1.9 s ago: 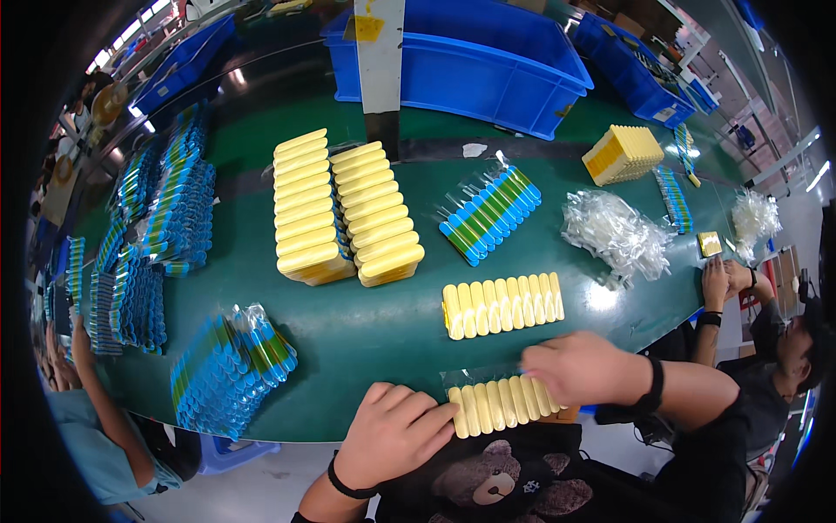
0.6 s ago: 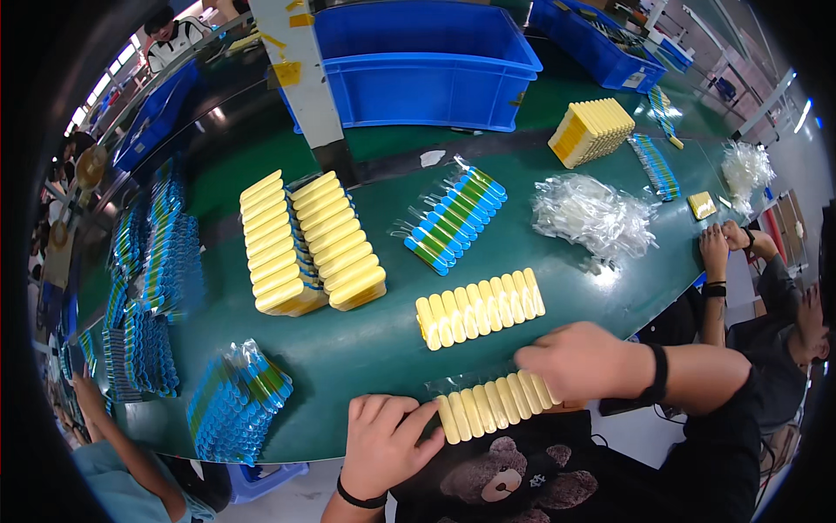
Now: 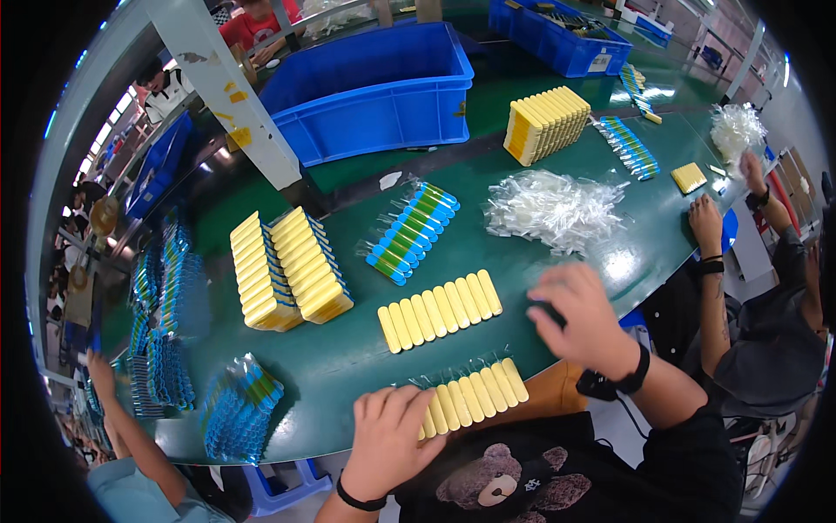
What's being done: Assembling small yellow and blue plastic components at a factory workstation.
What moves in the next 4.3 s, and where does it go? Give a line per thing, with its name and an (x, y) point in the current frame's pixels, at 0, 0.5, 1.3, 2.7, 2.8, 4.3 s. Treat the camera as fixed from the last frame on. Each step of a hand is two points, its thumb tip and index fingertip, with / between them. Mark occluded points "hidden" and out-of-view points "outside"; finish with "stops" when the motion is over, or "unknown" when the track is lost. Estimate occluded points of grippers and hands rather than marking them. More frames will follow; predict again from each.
strip of yellow and blue plastic pieces: (470, 397) (448, 361) (438, 364) (463, 397) (463, 396) (444, 322)
left hand: (435, 434)/(432, 394) (434, 371)/(433, 352) (434, 359)/(421, 349) (415, 445)/(421, 435) (416, 446)/(422, 437) (389, 338)/(378, 318)
right hand: (534, 325)/(531, 305) (470, 359)/(467, 346) (454, 357)/(460, 344) (526, 399)/(519, 389) (525, 399)/(519, 390) (490, 299)/(482, 277)

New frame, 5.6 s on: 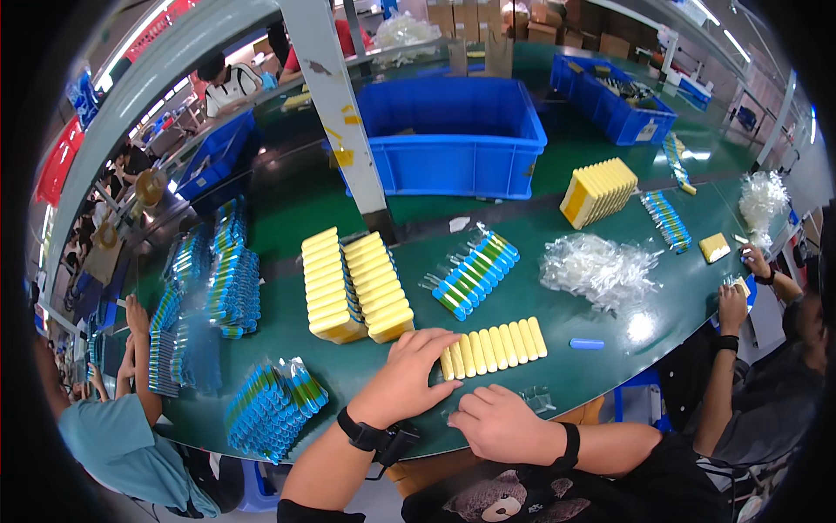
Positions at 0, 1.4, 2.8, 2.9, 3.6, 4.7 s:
strip of yellow and blue plastic pieces: (492, 349) (509, 363) stops
strip of yellow and blue plastic pieces: (475, 273) (482, 260) (494, 294) (494, 303) (502, 421) (508, 426)
small blue scraper stick: (587, 344) (587, 344) (587, 344) (587, 344) (587, 344) (566, 361)
left hand: (456, 384)/(460, 336) (468, 298)/(454, 277) (479, 306)/(480, 267) (490, 334)/(482, 281) (443, 432)/(457, 423) (524, 454)/(511, 408)
right hand: (462, 429)/(459, 422) (507, 299)/(496, 276) (485, 352)/(499, 277) (492, 356)/(501, 289) (551, 415)/(528, 415) (578, 368)/(569, 357)

